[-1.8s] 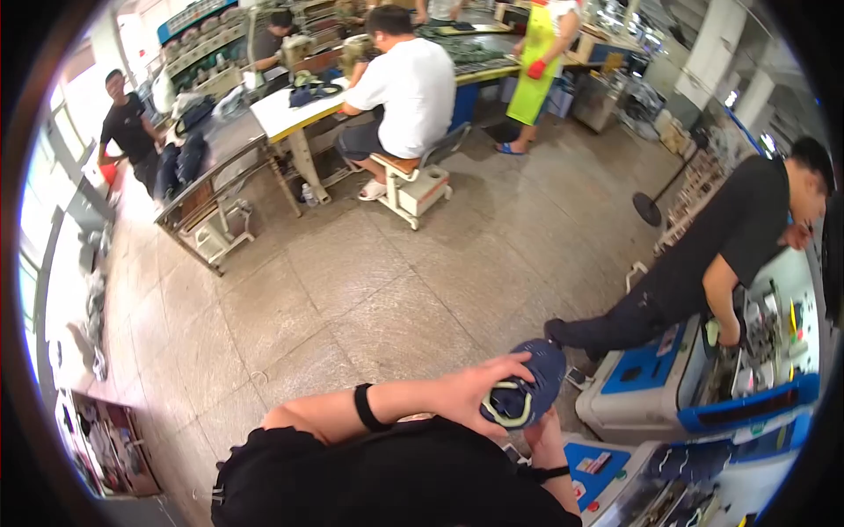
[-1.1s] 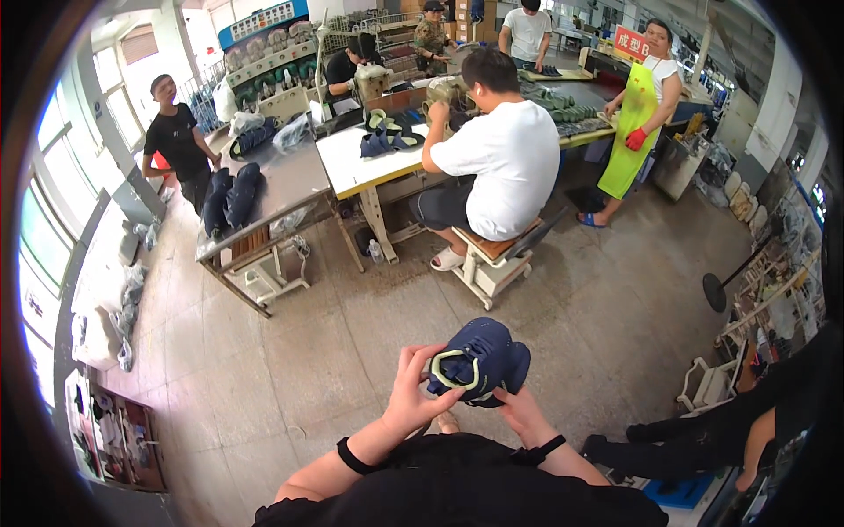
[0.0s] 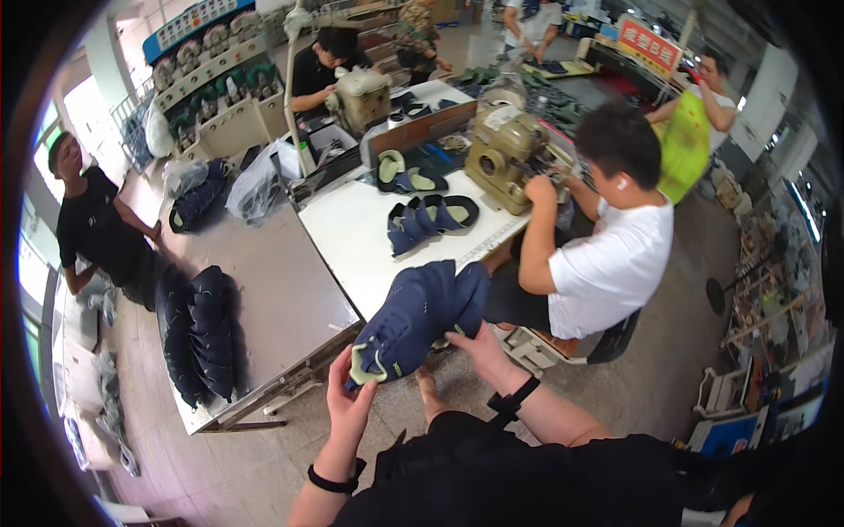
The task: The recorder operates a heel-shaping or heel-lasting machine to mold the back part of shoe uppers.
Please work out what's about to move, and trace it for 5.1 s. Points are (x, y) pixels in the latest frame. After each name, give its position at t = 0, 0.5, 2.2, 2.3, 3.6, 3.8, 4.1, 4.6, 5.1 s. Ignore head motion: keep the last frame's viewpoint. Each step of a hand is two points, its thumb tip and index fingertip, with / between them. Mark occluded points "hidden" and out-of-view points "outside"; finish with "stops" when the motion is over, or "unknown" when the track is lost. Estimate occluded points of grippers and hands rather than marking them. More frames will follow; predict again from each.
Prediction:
small stack of navy shoe uppers: (415, 320) (423, 183) (407, 187) stops
stack of unshaped navy shoe uppers: (212, 329) (212, 329) (212, 329) (212, 329) (212, 329) (212, 329) (224, 323) (246, 339) (240, 322)
left hand: (377, 379)/(352, 347) (378, 199)/(368, 199) (209, 319)/(209, 325) (209, 318)/(209, 325) (218, 354)/(219, 355) (220, 393)/(221, 399) (230, 385)/(237, 395) (244, 378)/(230, 370) (242, 359)/(233, 346)
right hand: (448, 334)/(450, 316) (454, 169)/(457, 173) (312, 249)/(312, 222) (312, 250)/(311, 222) (299, 306)/(297, 299) (250, 296)/(249, 290) (207, 288)/(218, 269) (250, 326)/(261, 307) (277, 250)/(283, 233)

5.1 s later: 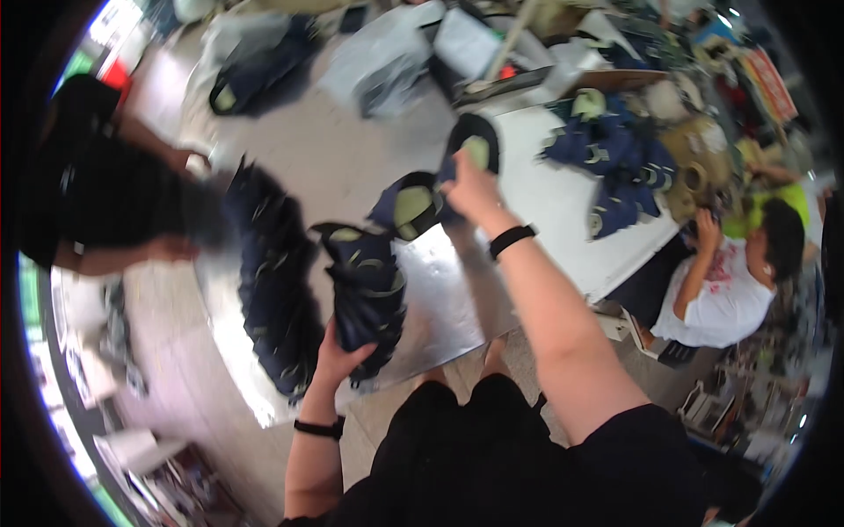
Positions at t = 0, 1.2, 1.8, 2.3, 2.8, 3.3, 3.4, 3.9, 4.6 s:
stack of unshaped navy shoe uppers: (367, 290) (395, 312) (593, 450) outside outside outside outside outside outside
left hand: (372, 348)/(340, 314) (405, 356)/(381, 318) (553, 443)/(548, 405) outside/(574, 518) outside outside outside outside outside
right hand: (443, 186)/(453, 160) (425, 292)/(438, 249) (588, 433)/(601, 424) outside outside outside outside outside (608, 514)/(614, 495)

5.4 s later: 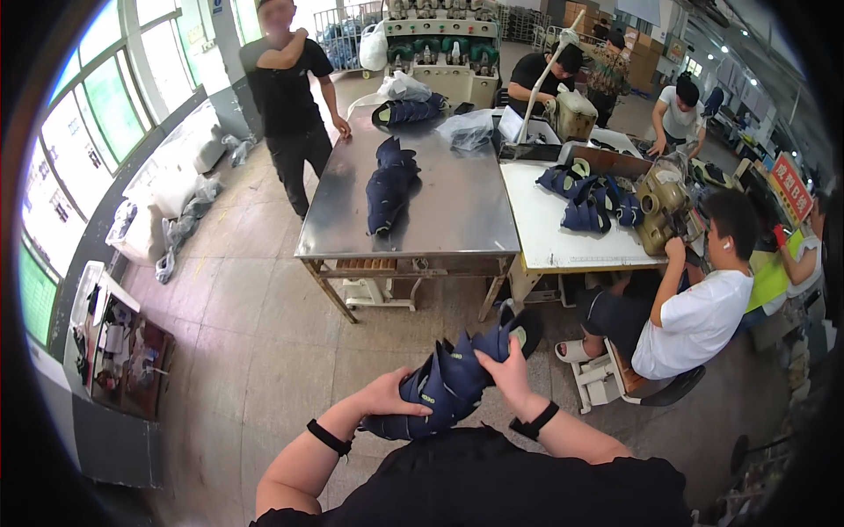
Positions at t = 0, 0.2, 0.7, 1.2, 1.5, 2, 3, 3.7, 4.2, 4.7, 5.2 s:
stack of unshaped navy shoe uppers: (451, 379) (457, 302) (442, 195) (437, 196) (430, 197) (435, 221) (347, 502) outside hidden hidden hidden
left hand: (429, 415)/(419, 379) (437, 336)/(422, 309) (441, 217)/(416, 207) (436, 220)/(411, 207) (434, 219)/(404, 208) (426, 242)/(406, 228) (408, 516)/outside unknown
right hand: (480, 352)/(498, 338) (472, 271)/(493, 255) (444, 173)/(455, 168) (433, 181)/(449, 174) (426, 180)/(445, 174) (436, 205)/(448, 209) (323, 499)/(312, 487) unknown

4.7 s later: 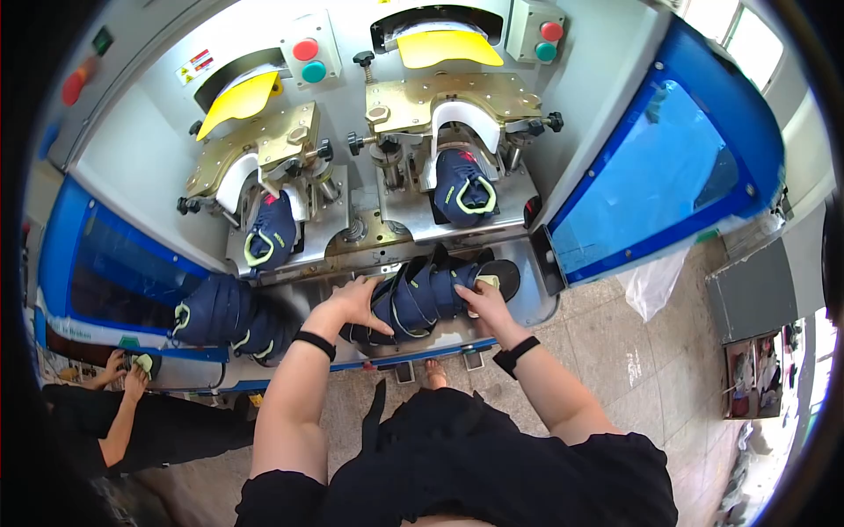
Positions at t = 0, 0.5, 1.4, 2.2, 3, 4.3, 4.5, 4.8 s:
navy shoe upper with green lining: (464, 187) (463, 188) (273, 285) (161, 318) (190, 303) (191, 309) (191, 309) (198, 309)
navy shoe upper with green lining: (270, 231) (270, 231) (270, 231) (269, 230) (242, 245) (165, 241) (163, 277) (314, 360)
stack of molded navy shoe uppers: (235, 316) (235, 316) (235, 316) (235, 316) (235, 316) (235, 316) (235, 316) (247, 334)
left hand: (388, 337)/(378, 278) (376, 318)/(366, 304) (268, 327)/(264, 297) (163, 353)/(147, 333) (204, 319)/(179, 326) (208, 320)/(166, 312) (206, 325)/(175, 311) (207, 321)/(180, 309)
right hand: (457, 289)/(465, 289) (465, 228)/(481, 211) (295, 347)/(289, 331) (281, 272)/(269, 256) (326, 359)/(332, 364) (185, 272)/(185, 258) (175, 291)/(173, 276) (275, 315)/(281, 316)

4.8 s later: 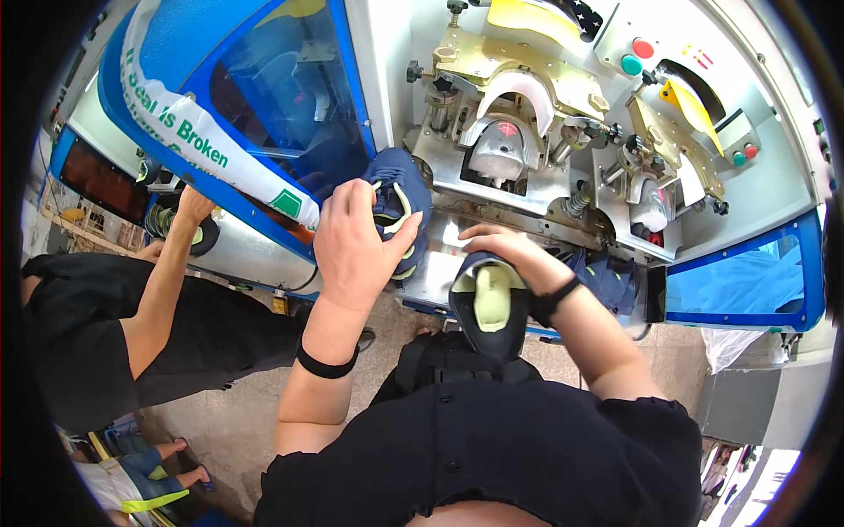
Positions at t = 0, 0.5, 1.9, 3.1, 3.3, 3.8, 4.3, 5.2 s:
navy shoe upper with green lining: (491, 303) (439, 289) hidden hidden hidden hidden hidden hidden
stack of molded navy shoe uppers: (407, 248) (403, 238) outside hidden hidden hidden hidden hidden
left hand: (407, 218)/(374, 187) (407, 246)/(378, 198) outside unknown
right hand: (468, 242)/(466, 244) (423, 242)/(416, 260) outside unknown

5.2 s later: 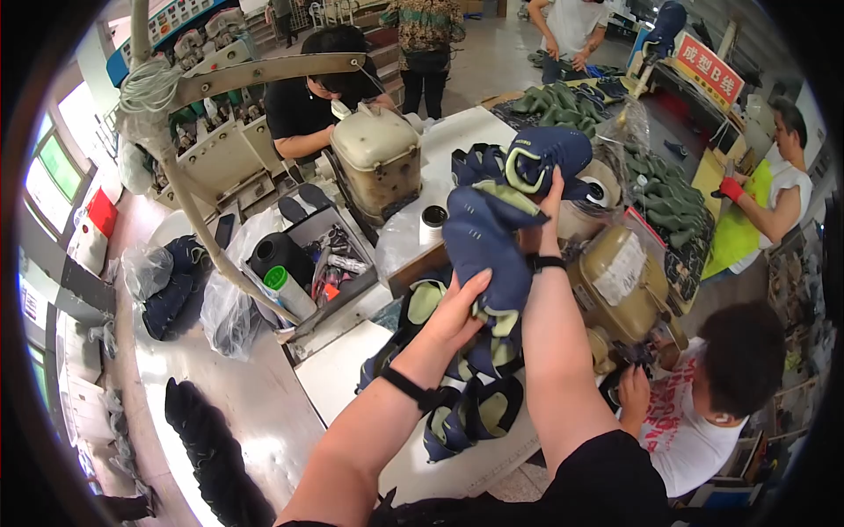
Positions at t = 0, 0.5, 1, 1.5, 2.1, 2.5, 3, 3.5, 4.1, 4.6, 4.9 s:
stack of molded navy shoe uppers: (508, 217) (465, 335) (397, 401) (381, 407) (565, 194) (551, 137) hidden hidden hidden hidden hidden
left hand: (489, 272)/(484, 252) (459, 373)/(458, 326) (395, 453)/(377, 384) (379, 473)/(336, 395) (366, 499)/(331, 470) (371, 506)/(332, 470) (372, 506)/(332, 470) (367, 504)/(333, 466) outside/(343, 519) outside outside
right hand: (555, 169)/(527, 158) (511, 151)/(556, 155) (534, 174)/(544, 171) (389, 446)/(397, 404) (537, 214)/(550, 203) (523, 160)/(534, 156) (540, 166)/(544, 170) (522, 247)/(528, 241) (416, 505)/(424, 490) outside outside

